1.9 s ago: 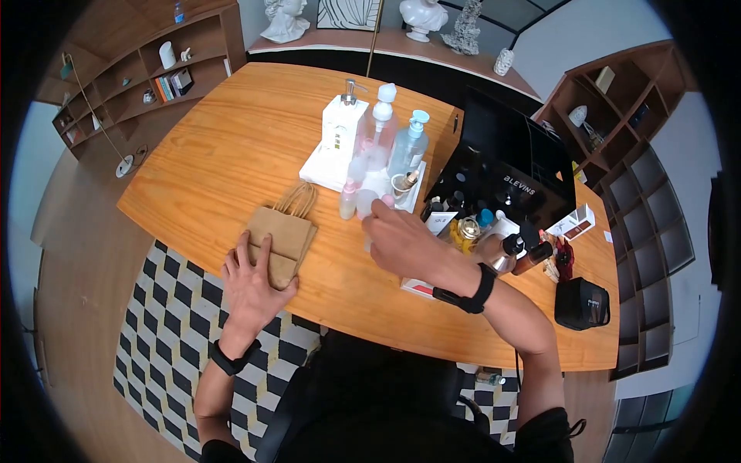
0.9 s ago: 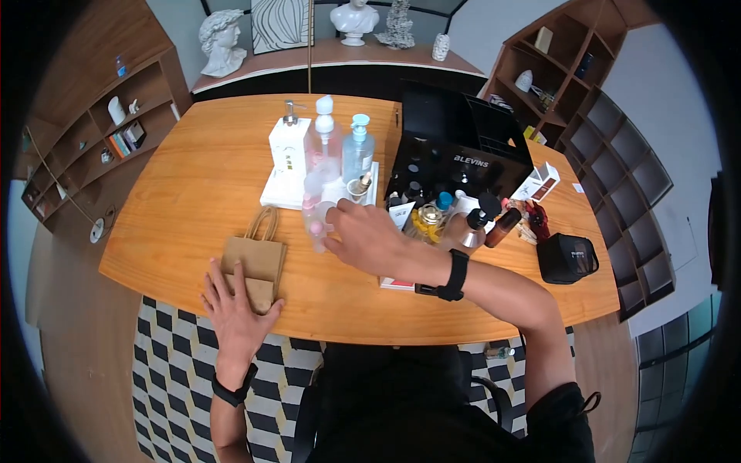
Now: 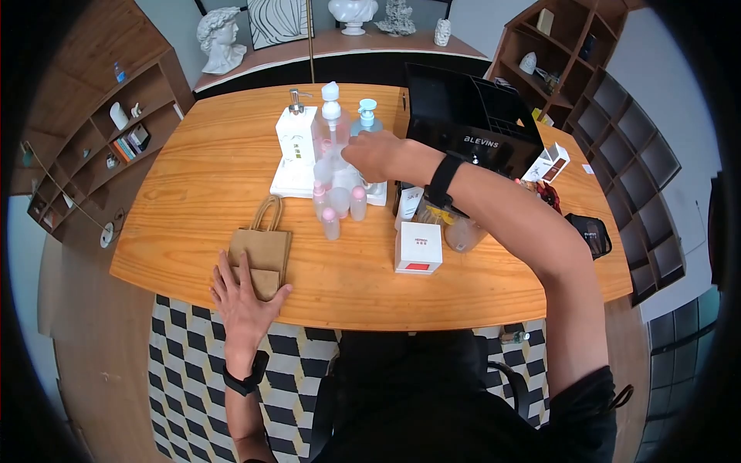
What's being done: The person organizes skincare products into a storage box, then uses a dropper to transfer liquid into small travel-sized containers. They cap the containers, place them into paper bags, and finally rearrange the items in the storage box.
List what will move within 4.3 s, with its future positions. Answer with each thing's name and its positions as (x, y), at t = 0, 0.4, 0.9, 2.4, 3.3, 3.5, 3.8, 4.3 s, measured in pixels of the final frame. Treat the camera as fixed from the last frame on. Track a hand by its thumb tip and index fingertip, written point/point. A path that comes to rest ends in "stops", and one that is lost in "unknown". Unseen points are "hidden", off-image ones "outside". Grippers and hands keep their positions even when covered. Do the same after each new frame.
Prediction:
left hand: (281, 291)/(241, 254) (281, 294)/(247, 255) (281, 292)/(246, 255) (278, 294)/(247, 254) (282, 293)/(241, 255) (284, 286)/(231, 249) (289, 285)/(238, 245) (427, 329)/(442, 296)
right hand: (370, 172)/(362, 166) (370, 174)/(363, 168) (369, 178)/(361, 169) (367, 230)/(347, 216) (436, 273)/(403, 310) (434, 313)/(412, 327) (439, 338)/(416, 348) (451, 334)/(445, 329)

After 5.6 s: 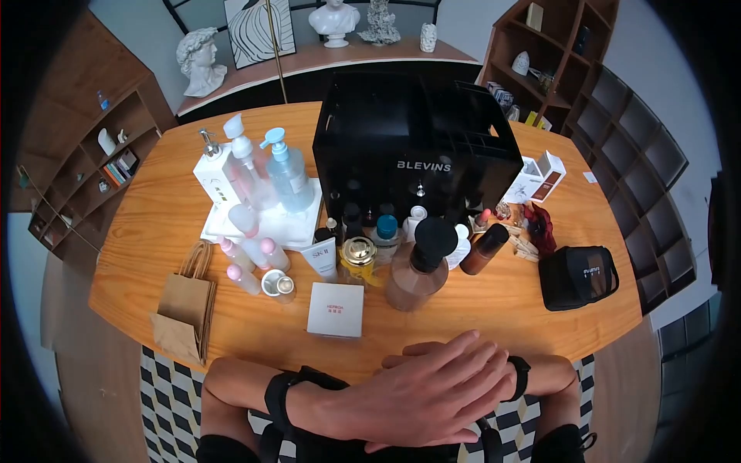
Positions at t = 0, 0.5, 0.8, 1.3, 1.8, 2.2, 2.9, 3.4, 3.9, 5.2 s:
left hand: (471, 435)/(510, 376) (464, 447)/(488, 391) (468, 428)/(474, 377) (464, 423)/(481, 372) (470, 436)/(503, 382) (458, 439)/(538, 400) (453, 444)/(519, 374) (459, 442)/(487, 405) (468, 431)/(483, 401) (470, 427)/(482, 400)
right hand: (388, 377)/(379, 368) (387, 378)/(379, 368) (388, 377)/(380, 367) (389, 374)/(382, 364) (375, 375)/(370, 365) (364, 382)/(358, 372) (360, 387)/(356, 376) (371, 391)/(369, 379) (372, 394)/(370, 381) (372, 401)/(372, 385)

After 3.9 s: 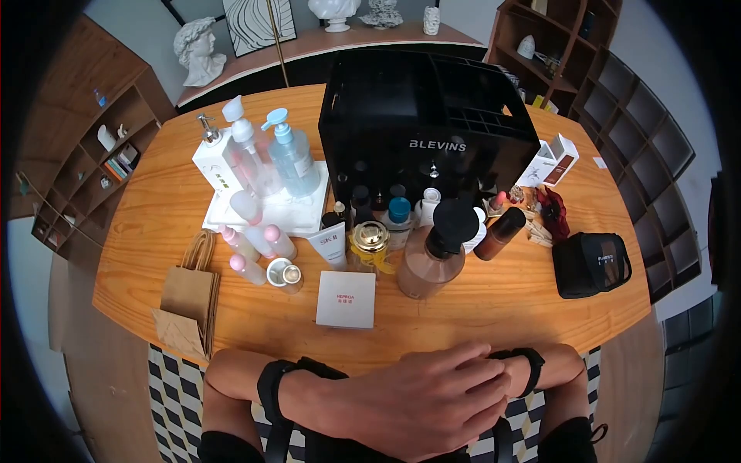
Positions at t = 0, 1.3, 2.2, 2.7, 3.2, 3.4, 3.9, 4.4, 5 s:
brown bottle with black pump: (431, 260) (431, 260) (431, 260) (427, 264) (529, 45) (500, 54) (463, 68) (460, 68) (456, 69)
left hand: (487, 428)/(504, 397) (489, 424)/(503, 396) (441, 460)/(470, 450) outside/(440, 459) outside/(447, 454) outside/(446, 454) outside/(446, 450) (458, 448)/(448, 435) (461, 452)/(441, 439)
right hand: (385, 389)/(384, 375) (386, 396)/(386, 380) (459, 279)/(485, 282) (428, 268)/(454, 248) outside/(573, 28) (506, 13)/(521, 25) (458, 38)/(478, 48) (455, 47)/(480, 70) (519, 60)/(514, 67)

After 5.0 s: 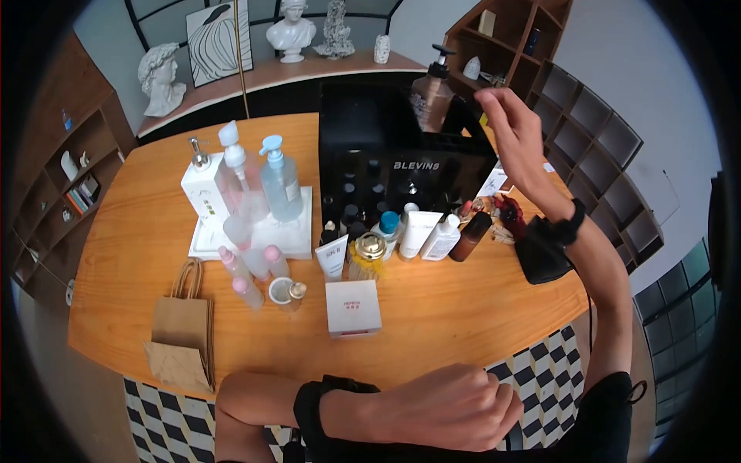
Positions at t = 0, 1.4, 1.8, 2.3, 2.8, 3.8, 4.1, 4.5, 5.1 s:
white box with red label: (353, 308) (350, 308) (350, 308) (351, 307) (369, 315) (369, 315) (368, 315) (394, 308) (359, 99)
left hand: (494, 406)/(473, 401) (502, 412)/(485, 404) (504, 410)/(476, 409) (502, 409)/(478, 406) (497, 409)/(481, 404) (503, 408)/(477, 406) (504, 414)/(489, 400) (494, 424)/(487, 408) (493, 419)/(481, 401)
right hand: (485, 94)/(478, 98) (362, 334)/(369, 306) (368, 335)/(367, 302) (367, 332)/(365, 298) (383, 341)/(373, 296) (382, 341)/(384, 309) (377, 344)/(382, 311) (409, 334)/(405, 293) (361, 112)/(373, 82)

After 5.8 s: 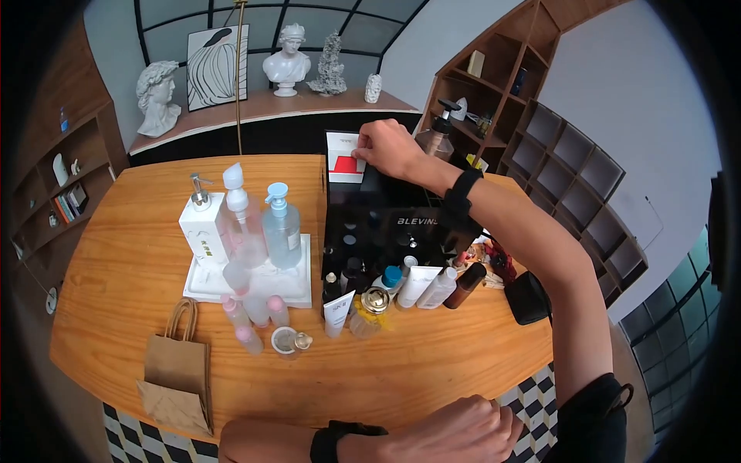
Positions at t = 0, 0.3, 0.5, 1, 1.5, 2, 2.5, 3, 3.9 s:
glass bottle with gold lid and yellow ribbon: (369, 311) (369, 311) (369, 311) (369, 311) (369, 311) (369, 311) (369, 311) (379, 317) (382, 153)
right hand: (357, 156)/(365, 150) (359, 155)/(363, 152) (369, 156)/(365, 150) (448, 363)/(441, 341) (450, 393)/(440, 375) (440, 384)/(435, 370) (403, 331)/(394, 300) (391, 326)/(376, 294) (382, 133)/(393, 111)

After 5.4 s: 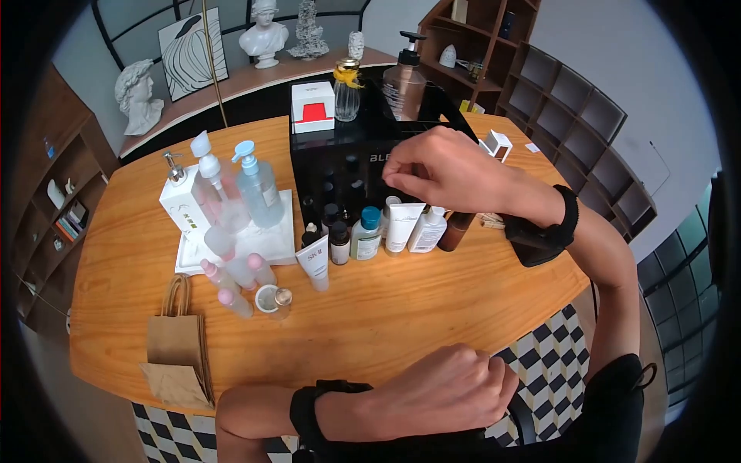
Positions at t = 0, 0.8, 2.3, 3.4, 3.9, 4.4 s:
white lotion bottle: (427, 230) (430, 229) (361, 102) stops
white cream tube: (402, 225) (402, 225) (402, 225) (420, 232) (411, 57) (335, 94)
right hand: (400, 178)/(397, 180) (440, 221)/(441, 210) (368, 109)/(367, 100) (428, 218)/(430, 216) (437, 37)/(433, 43) (343, 72)/(348, 72)

